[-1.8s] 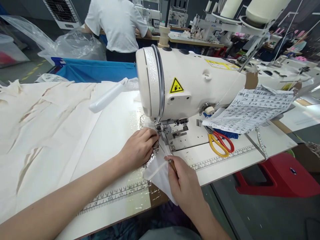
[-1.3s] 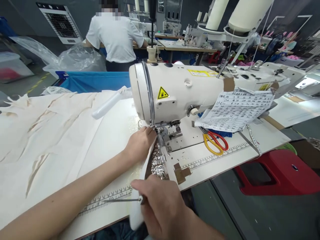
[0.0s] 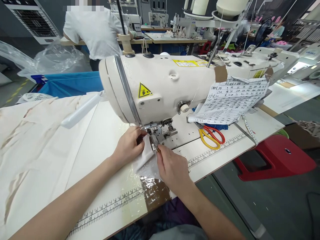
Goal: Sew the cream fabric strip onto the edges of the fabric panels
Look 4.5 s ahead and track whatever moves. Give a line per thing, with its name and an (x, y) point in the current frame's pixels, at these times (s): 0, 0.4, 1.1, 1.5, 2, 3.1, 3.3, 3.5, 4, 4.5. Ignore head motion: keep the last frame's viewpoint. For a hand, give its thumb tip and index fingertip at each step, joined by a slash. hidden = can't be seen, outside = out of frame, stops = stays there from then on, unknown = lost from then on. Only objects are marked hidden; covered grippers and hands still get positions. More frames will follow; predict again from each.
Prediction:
wooden-handled awl: (157, 149) (157, 148) (175, 194) (176, 189) (169, 179) (160, 161) (159, 164) (161, 168) (184, 162) (185, 162)
sheer white fabric panel: (146, 160) (148, 161) (159, 191) (161, 188) (158, 184) (148, 170) (144, 169) (145, 161) (136, 142) (132, 137)
left hand: (146, 137)/(146, 136) (143, 137)/(143, 139) (149, 151)/(153, 142) (149, 154)/(152, 141) (150, 160)/(154, 144) (143, 149)/(149, 139) (141, 149)/(148, 140) (153, 159)/(154, 146) stops
right hand: (159, 153)/(156, 147) (159, 153)/(157, 149) (183, 203)/(172, 195) (183, 196)/(172, 187) (177, 186)/(166, 179) (164, 167)/(157, 162) (161, 170)/(155, 169) (165, 173)/(158, 172) (179, 164)/(176, 163) (180, 164)/(176, 162)

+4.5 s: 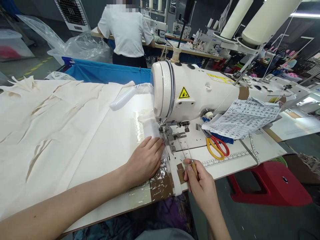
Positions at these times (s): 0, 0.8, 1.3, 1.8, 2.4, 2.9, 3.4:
wooden-handled awl: (193, 164) (192, 161) (166, 150) (164, 148) (174, 154) (178, 155) (178, 160)
sheer white fabric panel: (151, 130) (148, 125) (146, 119) (147, 118) (146, 120) (146, 118) (140, 118)
left hand: (161, 155)/(166, 145) (162, 153)/(164, 141) (158, 146)/(161, 140) (157, 145)/(162, 138) (154, 138)/(157, 134) (150, 139)/(151, 131) (137, 157)/(144, 145)
right hand: (189, 164)/(183, 162) (190, 164)/(189, 153) (169, 159)/(162, 152) (164, 157)/(161, 150) (180, 162)/(172, 153) (177, 164)/(175, 149) (177, 168)/(176, 152)

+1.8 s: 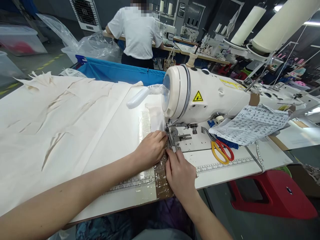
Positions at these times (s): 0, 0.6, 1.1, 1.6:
wooden-handled awl: (170, 148) (181, 154) (184, 156) (184, 160)
left hand: (164, 144)/(168, 138) (161, 138)/(164, 134) (157, 138)/(158, 131) (145, 155)/(152, 144)
right hand: (170, 157)/(167, 150) (186, 163)/(179, 153) (184, 164)/(181, 149) (184, 168)/(182, 152)

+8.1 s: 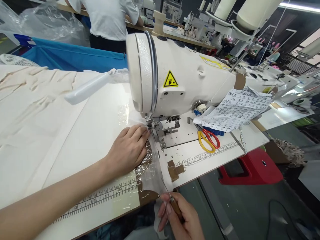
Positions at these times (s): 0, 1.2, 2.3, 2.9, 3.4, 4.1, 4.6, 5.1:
wooden-handled awl: (173, 200) (167, 154) (170, 209) (170, 221) (159, 227) (158, 146) stops
sheer white fabric panel: (151, 173) (157, 172) (154, 169) (154, 172) (151, 167) (151, 147) stops
left hand: (146, 143)/(150, 131) (147, 148)/(152, 138) (147, 148)/(153, 136) (147, 143)/(153, 135) (148, 134)/(148, 134) (153, 136)/(151, 136) (151, 134)/(149, 133) (150, 134)/(149, 136)
right hand: (169, 202)/(158, 199) (166, 154)/(166, 159) (162, 206)/(153, 204) (164, 220)/(153, 210) (161, 221)/(140, 209) (162, 153)/(158, 145) (161, 152)/(157, 144) (160, 152)/(156, 144)

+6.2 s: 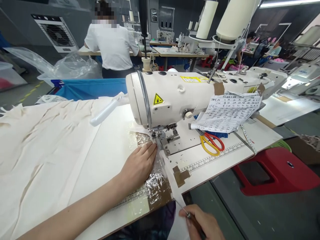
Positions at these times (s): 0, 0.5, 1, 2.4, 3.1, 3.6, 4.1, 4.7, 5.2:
wooden-handled awl: hidden (192, 195) (181, 194) (168, 164) (156, 164) (167, 159) (162, 151) stops
sheer white fabric panel: (169, 177) (170, 177) (166, 190) (159, 181) (151, 172) (153, 163) (150, 159) stops
left hand: (151, 158)/(158, 148) (147, 153)/(155, 144) (150, 149)/(155, 142) (148, 151)/(156, 149) (150, 147)/(155, 141) (149, 140)/(150, 143) stops

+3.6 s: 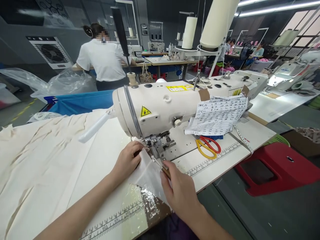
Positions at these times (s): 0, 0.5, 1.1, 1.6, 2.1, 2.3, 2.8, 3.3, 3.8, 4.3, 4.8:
wooden-handled awl: (163, 169) (158, 160) (157, 160) (157, 159) (158, 159) (157, 159) (157, 159) (156, 158) (157, 158) (165, 181) (174, 199)
sheer white fabric panel: (149, 175) (146, 171) (146, 171) (146, 171) (146, 170) (146, 170) (147, 169) (148, 172) (147, 172) (151, 186) (158, 195)
left hand: (144, 150)/(146, 153) (144, 150)/(147, 152) (145, 150)/(146, 153) (147, 150)/(145, 153) (146, 151)/(146, 152) (146, 150)/(145, 153) (148, 150)/(145, 152) (145, 152)/(147, 149) (145, 150)/(145, 151) (145, 157)/(153, 156) (148, 166)/(155, 155)
right hand: (164, 174)/(160, 165) (162, 166)/(157, 161) (161, 166)/(157, 159) (161, 166)/(157, 159) (162, 166)/(158, 160) (161, 166)/(157, 160) (161, 167)/(158, 160) (160, 166)/(158, 160) (160, 166)/(158, 161) (168, 185)/(163, 177) (181, 204)/(171, 196)

